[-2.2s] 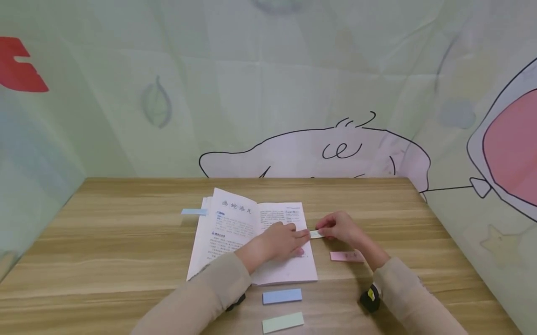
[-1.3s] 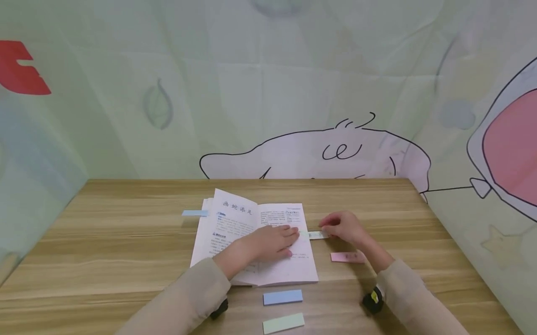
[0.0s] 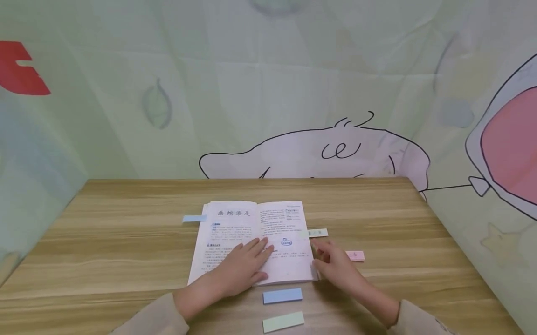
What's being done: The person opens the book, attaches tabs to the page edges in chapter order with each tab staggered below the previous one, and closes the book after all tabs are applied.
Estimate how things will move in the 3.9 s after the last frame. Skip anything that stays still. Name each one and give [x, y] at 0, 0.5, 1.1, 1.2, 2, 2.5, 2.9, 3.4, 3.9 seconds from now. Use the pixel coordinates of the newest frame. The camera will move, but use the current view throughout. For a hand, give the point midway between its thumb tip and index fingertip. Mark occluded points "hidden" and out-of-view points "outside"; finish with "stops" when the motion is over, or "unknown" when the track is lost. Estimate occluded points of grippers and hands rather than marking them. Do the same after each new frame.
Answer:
green labeled sticky tab: [316, 233] [316, 233] [318, 225] [317, 225] [304, 209] [277, 211] [255, 213] [198, 215] [191, 230]
left hand: [262, 259] [263, 259] [263, 260] [264, 260] [281, 236] [275, 231] [249, 235] [205, 241] [192, 251]
right hand: [300, 249] [296, 255] [299, 246] [299, 246] [291, 231] [272, 236] [261, 237] [242, 258] [239, 276]

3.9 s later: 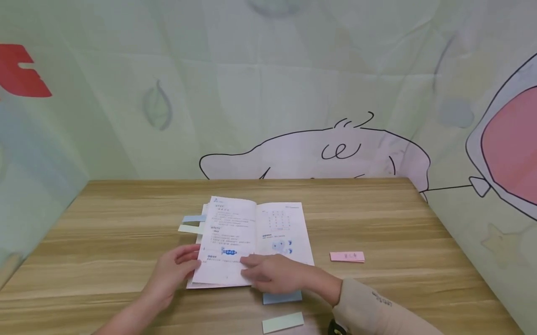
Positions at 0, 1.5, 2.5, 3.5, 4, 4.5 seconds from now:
left hand: [191, 251] [244, 227] [246, 225] [254, 222] [263, 228] [262, 218]
right hand: [238, 275] [266, 233] [281, 204] [291, 206] [292, 224] [286, 214]

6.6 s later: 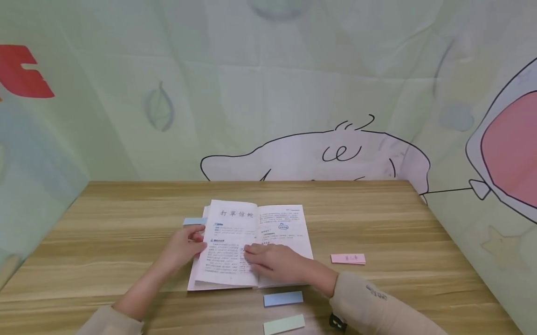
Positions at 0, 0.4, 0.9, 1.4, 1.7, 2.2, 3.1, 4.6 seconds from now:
left hand: [198, 235] [200, 231] [249, 229] [248, 231] [249, 229] [252, 218] [252, 217] [255, 214]
right hand: [238, 258] [237, 265] [240, 265] [240, 279] [240, 279] unknown

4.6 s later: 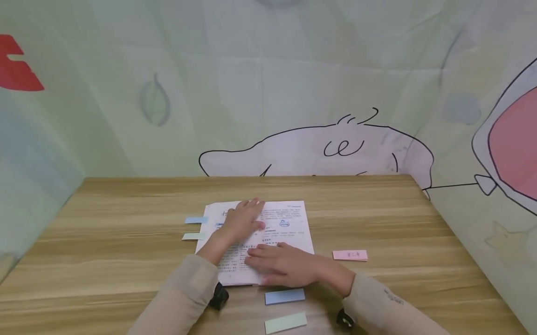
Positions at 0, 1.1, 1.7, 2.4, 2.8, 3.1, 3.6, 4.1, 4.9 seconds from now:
pink sticky tab pad: [350, 255] [350, 255] [347, 255] [344, 246] [328, 237] [313, 231] [293, 229] [285, 231] [283, 230]
pink labeled sticky tab: [350, 254] hidden [347, 254] [344, 245] [328, 236] [313, 230] [293, 228] [285, 230] [283, 229]
left hand: [255, 211] [311, 227] [333, 252] [330, 248] [315, 237] [298, 232] [280, 230] [272, 232] [270, 231]
right hand: [243, 268] [317, 245] [336, 253] [333, 247] [318, 238] [304, 233] [287, 231] [278, 232] [277, 231]

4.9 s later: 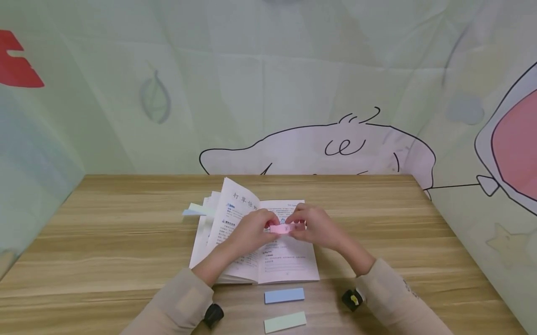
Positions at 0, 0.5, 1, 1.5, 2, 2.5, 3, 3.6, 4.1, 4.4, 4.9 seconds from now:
pink sticky tab pad: [283, 229] [284, 229] [289, 226] [292, 223] [293, 221] [293, 222] [293, 223] [309, 238] [327, 275] [327, 288] [327, 296]
pink labeled sticky tab: [283, 228] [285, 227] [290, 224] [292, 222] [294, 220] [294, 219] [289, 215] [288, 218] [303, 231] [311, 245] [318, 252]
left hand: [270, 230] [271, 229] [272, 227] [275, 224] [278, 223] [281, 216] [276, 212] [276, 215] [288, 228] [295, 239] [300, 249]
right hand: [277, 229] [277, 225] [281, 222] [281, 224] [283, 224] [283, 224] [284, 224] [299, 239] [316, 275] [316, 288] [316, 296]

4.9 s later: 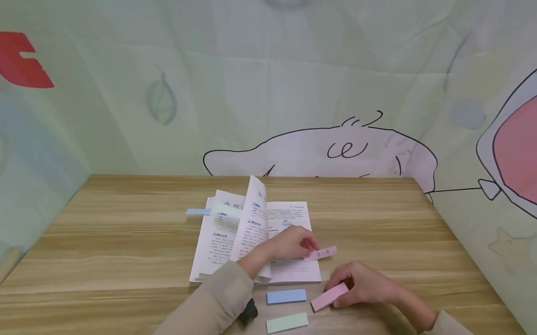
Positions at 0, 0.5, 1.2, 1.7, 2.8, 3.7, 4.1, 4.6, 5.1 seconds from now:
pink labeled sticky tab: [321, 253] [324, 259] [323, 259] [316, 257] [315, 257] [312, 259] [311, 260] [312, 258] hidden
left hand: [303, 249] [306, 254] [301, 258] [296, 265] [294, 268] [293, 271] [294, 272] [295, 270] [276, 262]
right hand: [319, 296] [320, 298] [316, 288] [303, 268] [302, 273] [301, 267] [305, 268] [304, 266] [286, 256]

